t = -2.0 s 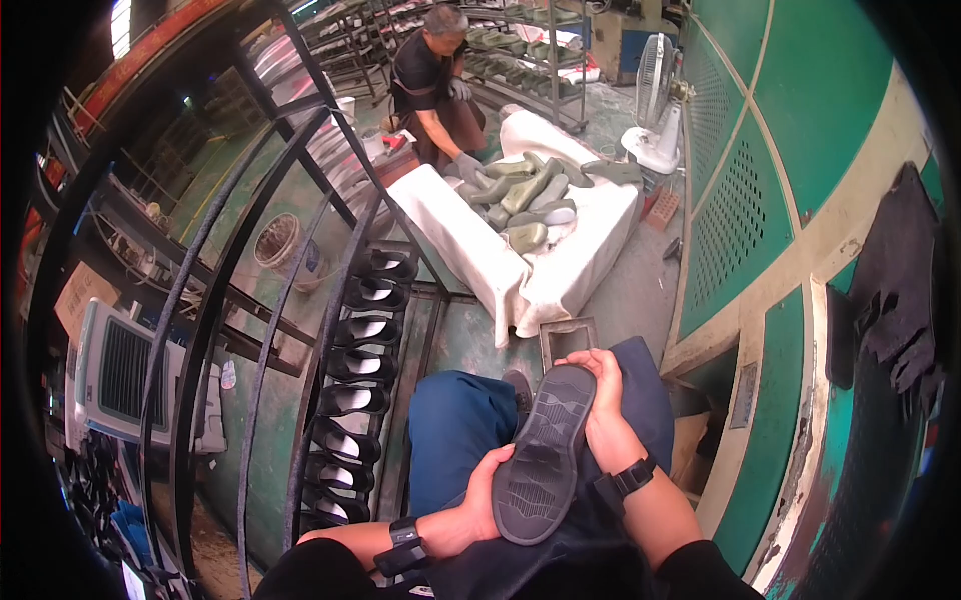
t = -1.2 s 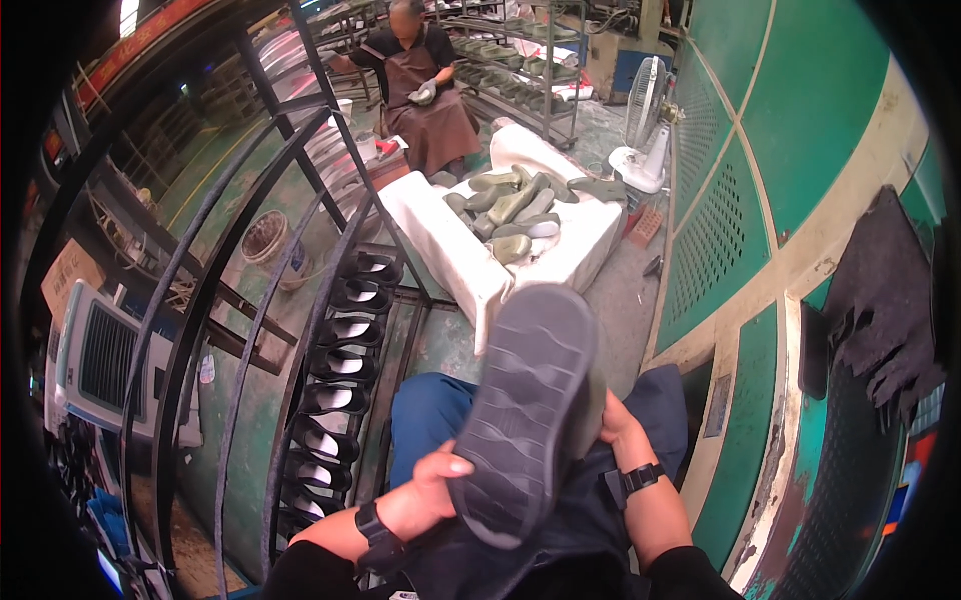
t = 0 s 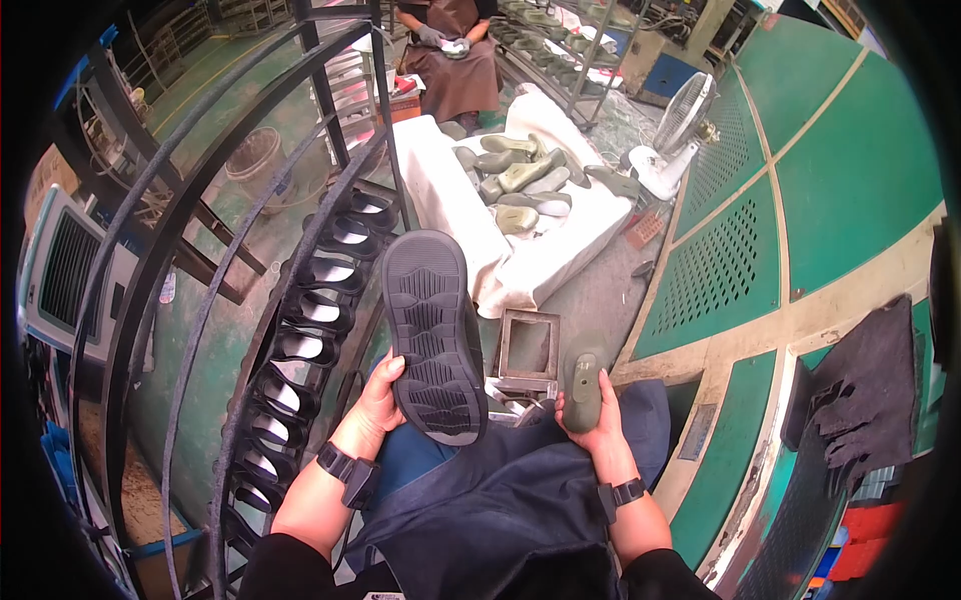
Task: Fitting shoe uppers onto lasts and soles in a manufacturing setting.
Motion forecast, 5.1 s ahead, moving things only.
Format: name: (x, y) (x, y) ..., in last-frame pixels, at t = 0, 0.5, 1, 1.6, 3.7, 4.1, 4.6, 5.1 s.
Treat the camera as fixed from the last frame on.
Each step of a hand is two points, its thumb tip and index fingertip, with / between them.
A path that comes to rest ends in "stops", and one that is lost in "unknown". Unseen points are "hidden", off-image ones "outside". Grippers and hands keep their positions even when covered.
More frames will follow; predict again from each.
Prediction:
olive green shoe last: (583, 375) (578, 374) (561, 164) hidden hidden hidden hidden hidden
left hand: (395, 359)/(428, 338) (403, 354)/(432, 331) (403, 359)/(429, 324) (414, 440)/(390, 314) outside outside/(776, 591) outside outside
right hand: (604, 370)/(572, 381) (598, 358)/(568, 373) (567, 225)/(533, 225) (571, 400)/(534, 396) (717, 405)/(699, 396) (686, 439)/(670, 425) (688, 448)/(679, 431) (684, 446)/(677, 428)

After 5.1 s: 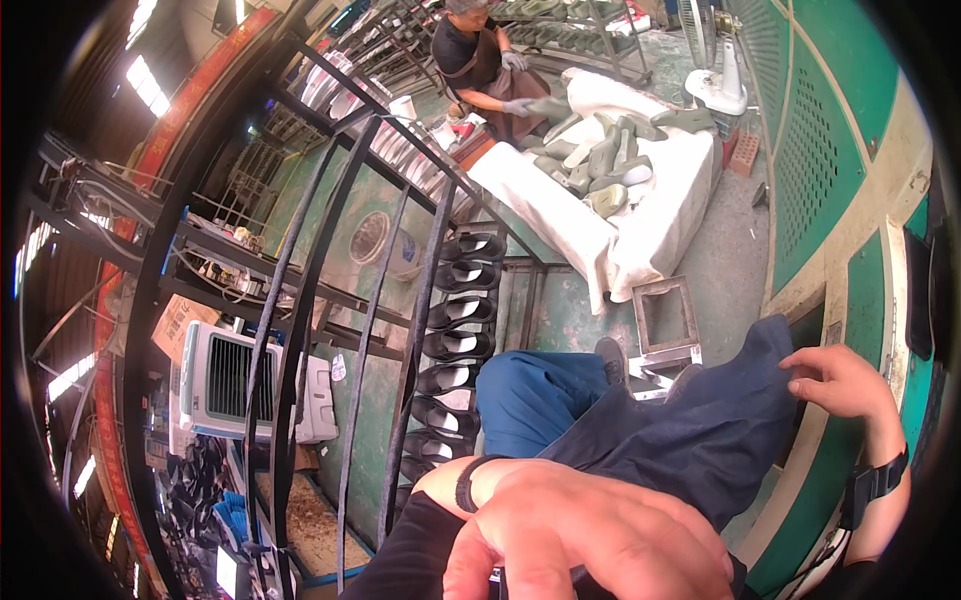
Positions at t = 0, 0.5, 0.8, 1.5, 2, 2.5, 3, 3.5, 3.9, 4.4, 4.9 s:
left hand: outside (411, 493)/(524, 494) (503, 283)/(561, 222) (636, 431)/(640, 434) (652, 411)/(610, 410) (641, 416)/(633, 413) (481, 557)/(540, 551) outside outside outside (496, 293)/(477, 208)

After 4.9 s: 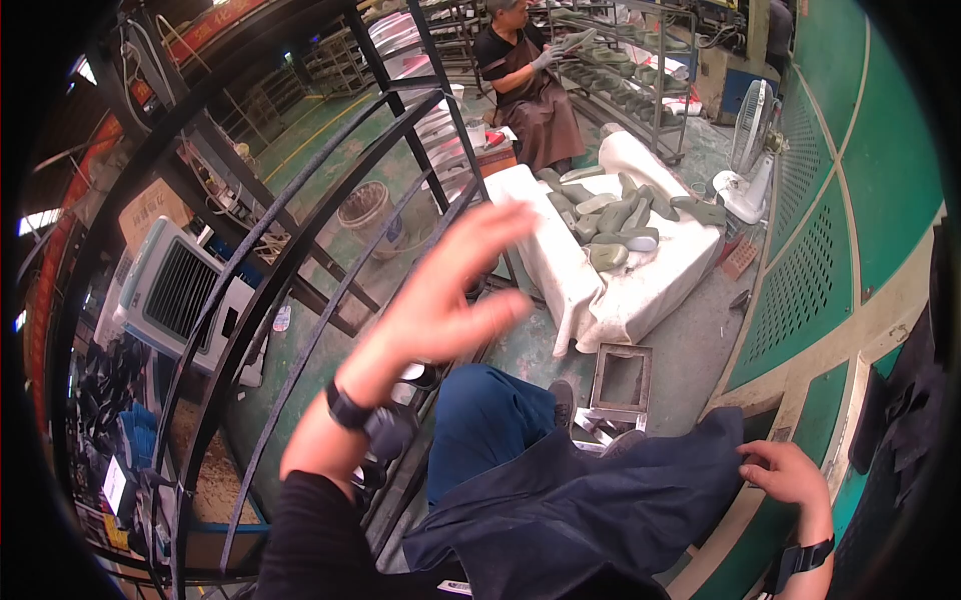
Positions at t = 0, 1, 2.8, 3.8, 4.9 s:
left hand: (526, 312)/(535, 224) (328, 199)/(317, 190) stops

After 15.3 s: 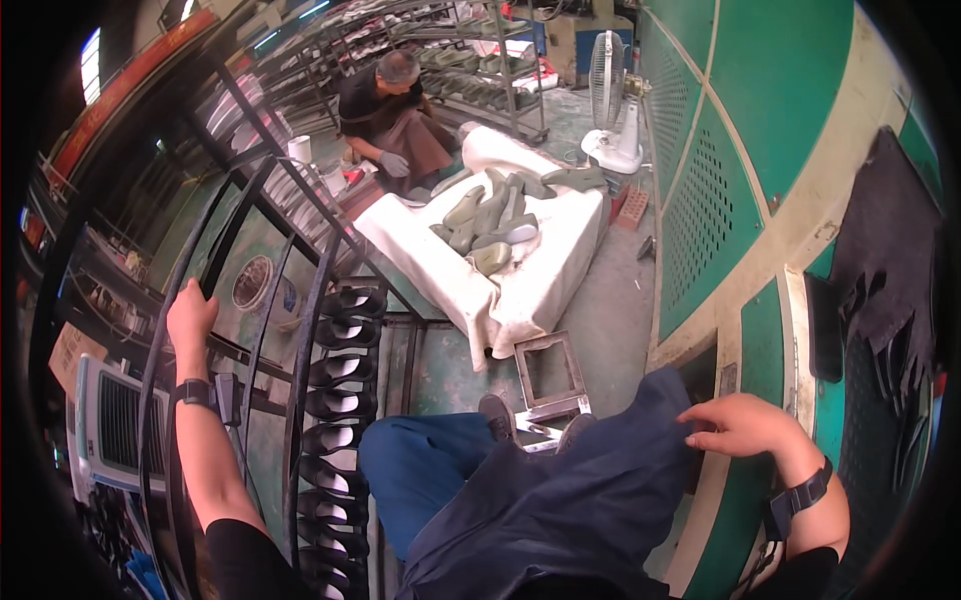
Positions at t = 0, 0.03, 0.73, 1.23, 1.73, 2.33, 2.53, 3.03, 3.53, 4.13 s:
left hand: (207, 298)/(195, 289) (207, 297)/(195, 289) (209, 294)/(196, 288) (210, 295)/(196, 288) (209, 296)/(197, 291) (215, 280)/(194, 257) (237, 313)/(223, 283) (338, 338)/(342, 332) (583, 438)/(608, 411) (548, 467)/(572, 447)
right hand: (692, 443)/(686, 421) (693, 443)/(686, 421) (693, 440)/(687, 417) (693, 439)/(687, 418) (692, 443)/(684, 419) (876, 317)/(871, 284) unknown

